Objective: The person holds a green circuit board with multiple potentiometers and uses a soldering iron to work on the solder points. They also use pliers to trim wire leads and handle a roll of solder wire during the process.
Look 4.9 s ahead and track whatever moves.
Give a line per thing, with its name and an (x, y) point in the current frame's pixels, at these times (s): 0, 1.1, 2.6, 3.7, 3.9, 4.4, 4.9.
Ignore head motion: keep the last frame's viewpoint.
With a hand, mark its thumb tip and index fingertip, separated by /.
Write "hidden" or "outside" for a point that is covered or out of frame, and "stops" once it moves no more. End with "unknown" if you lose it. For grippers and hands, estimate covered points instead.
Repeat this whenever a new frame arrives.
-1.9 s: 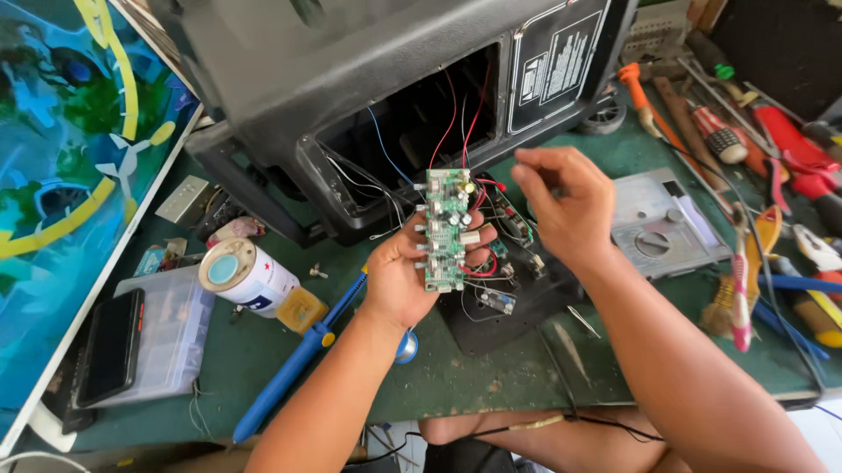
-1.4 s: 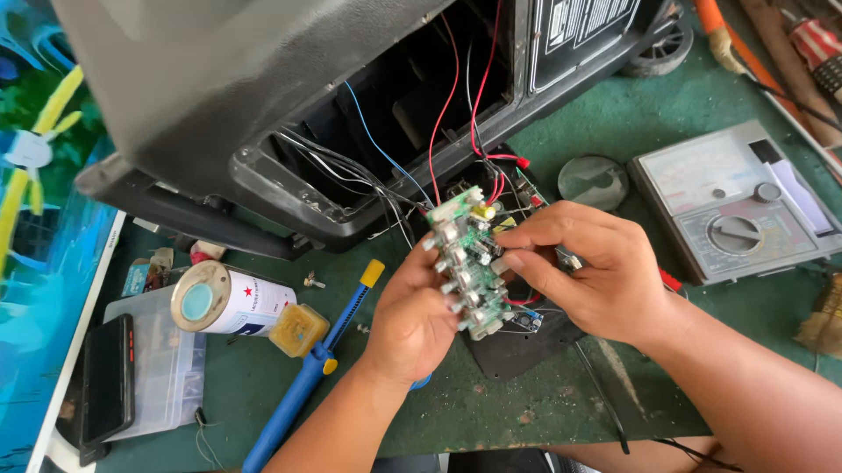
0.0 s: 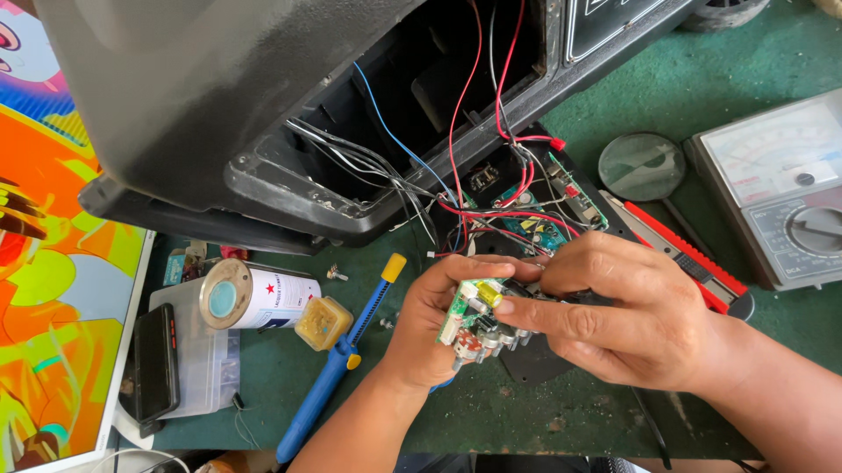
green circuit board with potentiometers: (482, 319) (501, 299) (510, 298) (506, 292) (495, 281) (496, 276) (506, 275)
left hand: (487, 331)/(504, 277) (510, 335)/(508, 249) (518, 344)/(495, 267) (504, 326)/(510, 240) (479, 313)/(512, 234) (469, 303)/(503, 245) (479, 297)/(514, 248)
right hand: (550, 325)/(506, 310) (548, 277)/(512, 255) (551, 264)/(514, 254) (548, 265)/(512, 253) (542, 268)/(515, 257) (547, 270)/(550, 250) (549, 256)/(556, 235)

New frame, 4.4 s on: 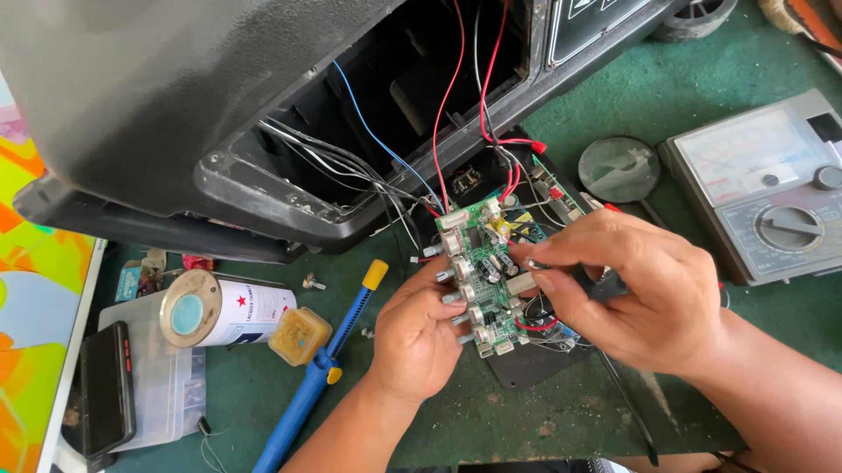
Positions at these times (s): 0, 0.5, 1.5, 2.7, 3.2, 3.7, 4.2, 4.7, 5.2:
green circuit board with potentiometers: (483, 279) (493, 278) (498, 277) (502, 280) (503, 281) (508, 288) (514, 290) stops
small black capacitor: hidden (527, 238) (519, 250) (525, 245) (542, 248) hidden hidden hidden hidden
left hand: (457, 307)/(489, 247) (467, 301)/(499, 250) (475, 303)/(506, 268) (482, 305)/(518, 249) (483, 307)/(520, 247) (496, 311)/(518, 249) (503, 315)/(520, 247) (509, 320)/(524, 251) (506, 322)/(526, 259)
right hand: (542, 271)/(545, 251) (540, 257)/(547, 235) (529, 255)/(537, 241) (538, 253)/(541, 235) (552, 253)/(564, 233) (532, 252)/(529, 243) (529, 252)/(533, 244) (535, 255)/(539, 246) (530, 271)/(533, 257)

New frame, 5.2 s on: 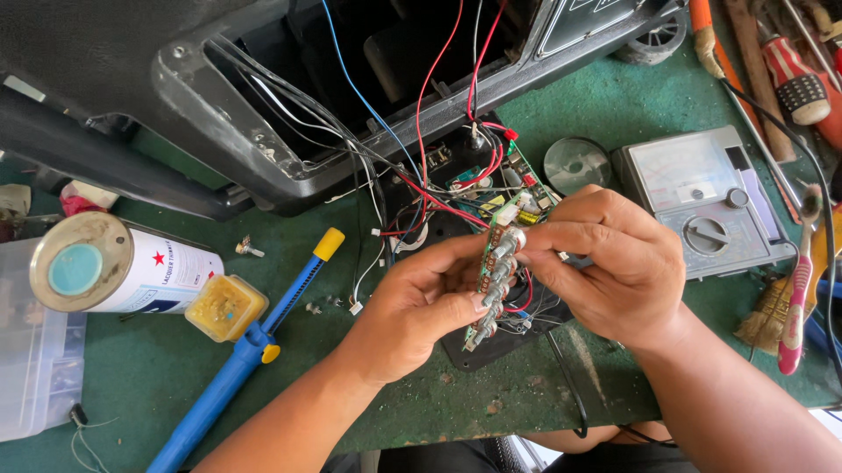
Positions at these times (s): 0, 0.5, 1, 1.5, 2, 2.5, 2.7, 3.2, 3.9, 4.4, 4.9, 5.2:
green circuit board with potentiometers: (497, 271) (494, 277) (491, 275) (477, 259) (479, 257) (489, 241) (486, 252) (500, 291) (494, 262) (494, 254) (503, 270) (504, 274)
left hand: (486, 302)/(506, 241) (485, 304)/(513, 250) (480, 294)/(511, 242) (441, 280)/(482, 239) (464, 283)/(491, 234) (503, 298)/(457, 214) (514, 304)/(449, 232) (458, 307)/(486, 264) (453, 252)/(438, 218) (452, 256)/(436, 224) (468, 276)/(450, 238) (474, 283)/(456, 241)
right hand: (521, 251)/(524, 238) (527, 251)/(524, 240) (518, 248)/(517, 218) (518, 248)/(523, 235) (512, 270)/(509, 237) (513, 297)/(516, 226) (502, 284)/(515, 236) (509, 308)/(496, 278) (499, 248)/(520, 194) (477, 254)/(490, 229) (494, 256)/(499, 250) (497, 264)/(514, 267)

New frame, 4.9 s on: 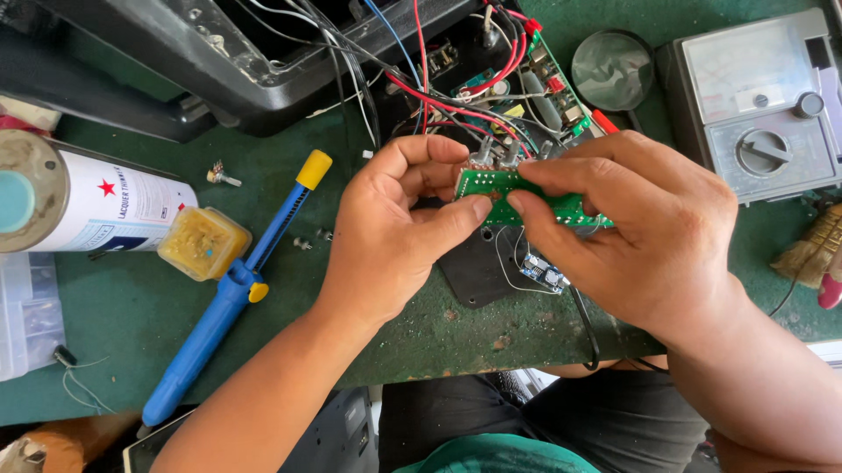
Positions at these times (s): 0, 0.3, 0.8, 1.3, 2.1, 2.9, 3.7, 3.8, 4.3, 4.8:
green circuit board with potentiometers: (529, 198) (529, 203) (524, 203) (531, 199) (549, 197) (561, 221) (532, 187) (537, 192) (557, 192) (579, 203)
left hand: (486, 206)/(465, 160) (492, 213)/(472, 164) (485, 208)/(475, 159) (488, 199)/(496, 153) (464, 180)/(468, 153) (499, 186)/(492, 161) (442, 160)/(442, 142) (447, 164)/(446, 146) (455, 170)/(452, 158) (475, 188)/(472, 177)
right hand: (520, 181)/(527, 173) (521, 191)/(543, 194) (519, 194)/(537, 191) (531, 191)/(553, 187) outside (715, 287)/(731, 281) outside outside outside outside

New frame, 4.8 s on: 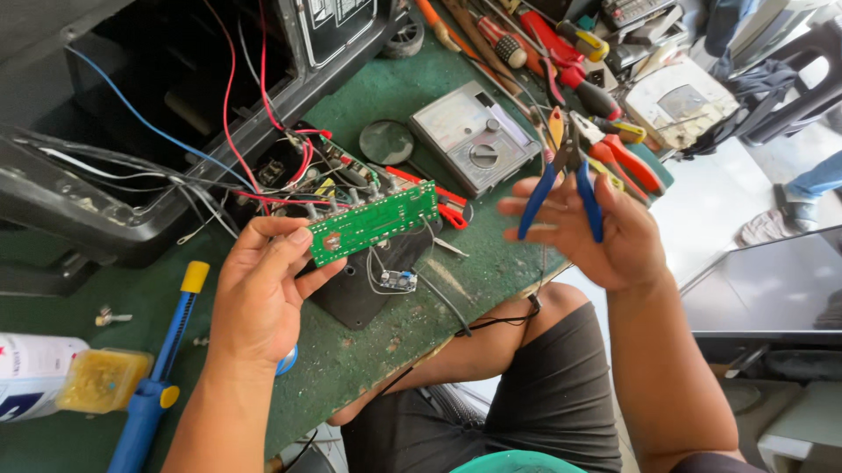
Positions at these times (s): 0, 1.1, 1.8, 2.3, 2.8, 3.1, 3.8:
blue-handled cutting pliers: (567, 177) (397, 288) (377, 281) (384, 282) (394, 277) (389, 286) (380, 276)
left hand: (303, 236)/(299, 230) (313, 236)/(312, 232) (318, 245)/(312, 239) stops
right hand: (605, 184)/(549, 188) (414, 264)/(414, 305) (393, 269)/(384, 315) (397, 263)/(402, 309) (400, 258)/(423, 296) (403, 262)/(409, 309) (393, 256)/(414, 303)

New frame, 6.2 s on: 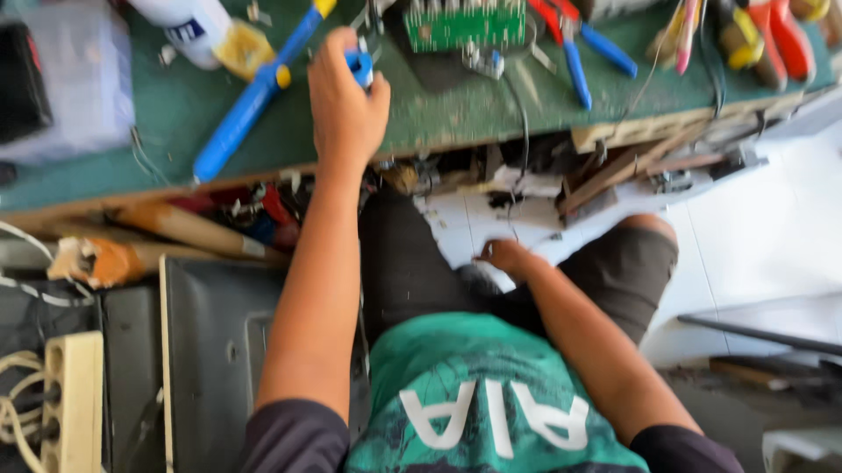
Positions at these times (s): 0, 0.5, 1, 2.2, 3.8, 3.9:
green circuit board with potentiometers: (466, 24) (466, 24) (466, 24) (466, 24) (475, 52) (477, 51)
blue spool of solder wire: (358, 67) (368, 46) (370, 75) (405, 147) (386, 63) (386, 63)
left hand: (376, 72)/(356, 38) (389, 49)/(366, 26) (393, 76)/(363, 55) (453, 144)/(429, 134) (424, 69)/(410, 71) (424, 68)/(410, 70)
right hand: (473, 263)/(487, 261) (484, 250)/(483, 256) (538, 246)/(548, 249) (499, 109)/(504, 110) outside outside

